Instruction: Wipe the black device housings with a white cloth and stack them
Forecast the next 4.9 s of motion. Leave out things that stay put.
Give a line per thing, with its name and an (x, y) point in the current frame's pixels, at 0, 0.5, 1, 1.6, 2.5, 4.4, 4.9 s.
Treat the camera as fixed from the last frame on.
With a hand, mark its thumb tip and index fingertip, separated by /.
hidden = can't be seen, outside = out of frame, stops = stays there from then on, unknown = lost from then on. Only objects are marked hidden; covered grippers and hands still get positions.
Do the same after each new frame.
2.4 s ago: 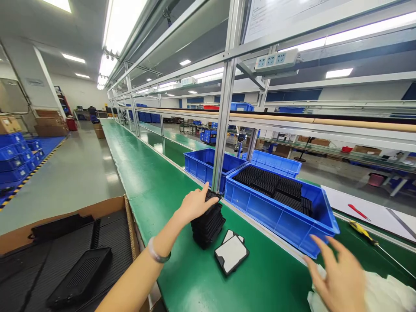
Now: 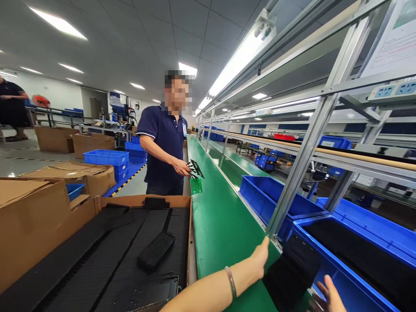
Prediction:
green circuit boards with cables: (195, 178) (233, 222) (238, 230) (242, 240) (232, 225) outside outside
right hand: (324, 273)/(306, 273) outside outside outside outside outside outside

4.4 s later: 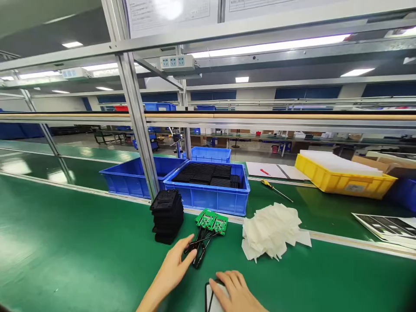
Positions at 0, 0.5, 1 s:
black device housing: (216, 298) (215, 290) (201, 283)
white protective sheet: (217, 299) (215, 290) (202, 280)
right hand: (217, 306)/(208, 278) (222, 289)/(223, 262) (221, 292)/(219, 298)

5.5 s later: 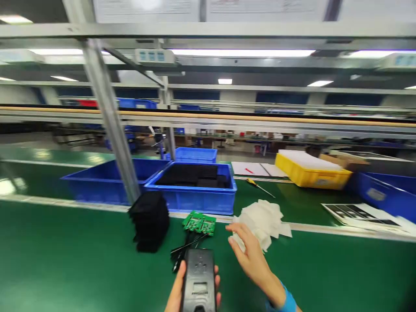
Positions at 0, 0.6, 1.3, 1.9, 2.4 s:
black device housing: (199, 283) outside outside outside hidden
black device housing: hidden (183, 304) outside (174, 284) outside
white protective sheet: hidden (184, 301) outside (225, 272) (246, 228)
left hand: (190, 261)/(211, 269) (174, 277)/(189, 273) (183, 285)/(196, 277) (161, 265)/(168, 254) outside/(210, 282)
right hand: (232, 236)/(226, 224) (222, 310)/(209, 279) (201, 291)/(201, 299) (240, 255)/(238, 255) (243, 228)/(245, 212)

